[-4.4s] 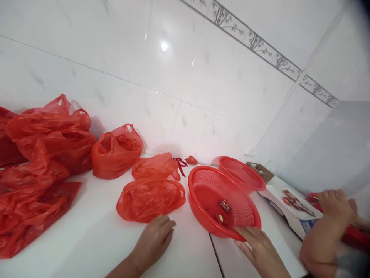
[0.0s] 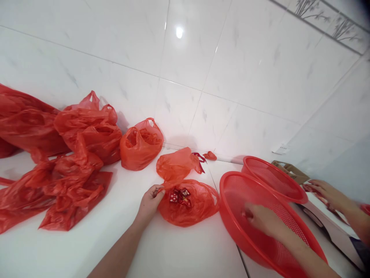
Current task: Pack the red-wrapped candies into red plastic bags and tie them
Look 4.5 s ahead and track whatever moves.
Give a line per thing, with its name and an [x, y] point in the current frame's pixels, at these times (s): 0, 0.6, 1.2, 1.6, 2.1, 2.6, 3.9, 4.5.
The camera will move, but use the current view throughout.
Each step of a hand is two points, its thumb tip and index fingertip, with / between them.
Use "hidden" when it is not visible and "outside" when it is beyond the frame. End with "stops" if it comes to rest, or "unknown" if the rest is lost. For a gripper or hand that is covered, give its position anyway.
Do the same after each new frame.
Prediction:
red plastic bag: [187, 203] [186, 203] [184, 207] [193, 210] [190, 209] [205, 197] [185, 200] [180, 198]
bunch of red-wrapped candies: [180, 197] [180, 197] [180, 197] [186, 206] [185, 206] hidden [193, 208] hidden
left hand: [167, 190]/[166, 190] [166, 191]/[166, 190] [166, 189]/[164, 187] [158, 187]/[154, 181] [163, 210]/[166, 196] [169, 162]/[166, 154] [180, 202]/[176, 185] [172, 183]/[172, 183]
right hand: [250, 211]/[250, 210] [203, 203]/[201, 191] [206, 214]/[204, 198] [224, 218]/[224, 203] [220, 232]/[220, 212] [240, 209]/[250, 192] unknown

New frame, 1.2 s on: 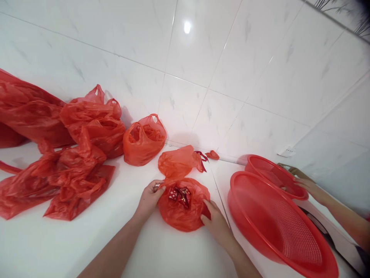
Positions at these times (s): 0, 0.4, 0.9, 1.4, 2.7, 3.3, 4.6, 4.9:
red plastic bag: [184, 205] [193, 208] [190, 207] [206, 197] [185, 198] [181, 195] [182, 206] [183, 208]
bunch of red-wrapped candies: [179, 196] [186, 204] [186, 204] hidden [194, 206] hidden hidden hidden
left hand: [167, 186]/[165, 183] [159, 184]/[155, 178] [163, 207]/[167, 193] [171, 159]/[169, 151] [181, 199]/[177, 182] [173, 181]/[173, 181] [173, 183]/[176, 183] [177, 182]/[176, 184]
right hand: [206, 213]/[205, 197] [224, 219]/[225, 204] [220, 233]/[221, 212] [243, 211]/[254, 194] unknown

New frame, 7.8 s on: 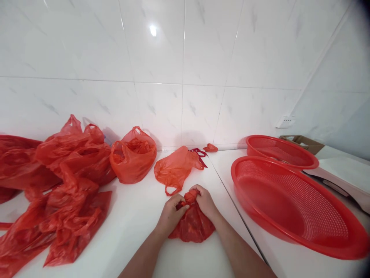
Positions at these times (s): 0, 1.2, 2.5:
red plastic bag: [192, 220] [191, 202] [107, 204]
left hand: [187, 206]/[184, 208] [181, 201]/[173, 184] [114, 216]/[108, 206]
right hand: [195, 196]/[190, 193] [199, 189]/[197, 189] [192, 191]/[190, 194]

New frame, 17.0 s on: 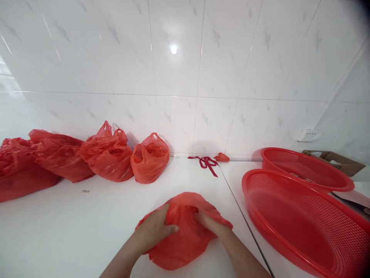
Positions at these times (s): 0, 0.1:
left hand: [172, 227]/[175, 215] [171, 213]/[172, 205]
right hand: [199, 208]/[200, 214] [200, 225]/[196, 224]

